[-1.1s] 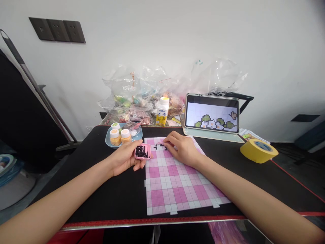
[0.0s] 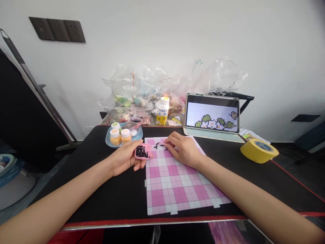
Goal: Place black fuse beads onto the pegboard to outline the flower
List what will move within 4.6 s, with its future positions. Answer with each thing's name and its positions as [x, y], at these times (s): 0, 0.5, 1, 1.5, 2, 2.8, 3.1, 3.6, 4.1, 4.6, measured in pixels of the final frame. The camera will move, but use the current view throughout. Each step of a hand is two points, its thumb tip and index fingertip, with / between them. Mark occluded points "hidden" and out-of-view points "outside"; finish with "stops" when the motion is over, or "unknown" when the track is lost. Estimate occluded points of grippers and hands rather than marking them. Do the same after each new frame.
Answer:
thin pink bead-picking tool: [164, 143] [163, 143] [164, 142] [165, 141] [165, 141] [163, 143] [164, 140] [158, 145] [157, 148] [157, 149]
right hand: [167, 144]/[165, 145] [167, 144]/[165, 144] [167, 144]/[165, 144] [167, 143]/[166, 143] [167, 144]/[166, 144] [167, 145]/[164, 145] [167, 143]/[164, 142] [166, 147]/[159, 144] [163, 150]/[158, 148] [162, 150]/[158, 149]

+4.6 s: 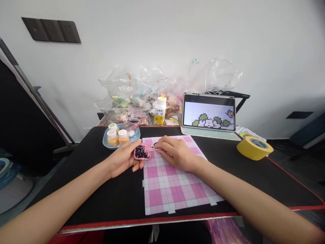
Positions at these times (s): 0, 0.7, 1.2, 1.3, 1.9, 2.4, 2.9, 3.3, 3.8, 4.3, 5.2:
thin pink bead-picking tool: [154, 149] [159, 142] stops
left hand: [143, 140]/[150, 155] [141, 137]/[149, 152] [138, 136]/[145, 149] [138, 136]/[146, 149] [139, 136]/[145, 152] [139, 137]/[145, 153] [140, 137]/[144, 154] [140, 137]/[145, 153] [140, 138]/[145, 154] [140, 139]/[145, 154] [140, 139]/[149, 152]
right hand: [159, 151]/[155, 150] [164, 144]/[160, 143] [165, 144]/[163, 143] stops

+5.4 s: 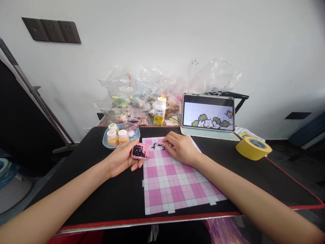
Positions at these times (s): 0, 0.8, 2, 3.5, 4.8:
thin pink bead-picking tool: [161, 142] [161, 142] [163, 141] [161, 143] [156, 148]
right hand: [163, 144]/[163, 144] [164, 143]/[164, 144] [165, 142]/[166, 143] [164, 144]/[164, 144] [161, 149]/[156, 148]

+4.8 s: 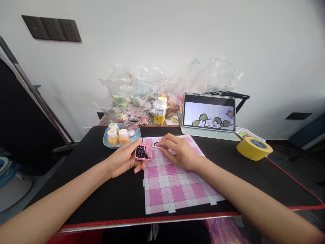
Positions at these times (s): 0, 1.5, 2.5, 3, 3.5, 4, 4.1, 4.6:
thin pink bead-picking tool: [157, 147] [156, 148] [163, 140] [166, 139] [165, 143] [166, 142] [166, 142] [162, 143]
right hand: [162, 148]/[157, 147] [161, 150]/[156, 149] [165, 142]/[164, 142] [169, 140]/[169, 142] [168, 145]/[167, 145] [169, 145]/[168, 144] [168, 144]/[167, 144] [166, 144]/[164, 144]

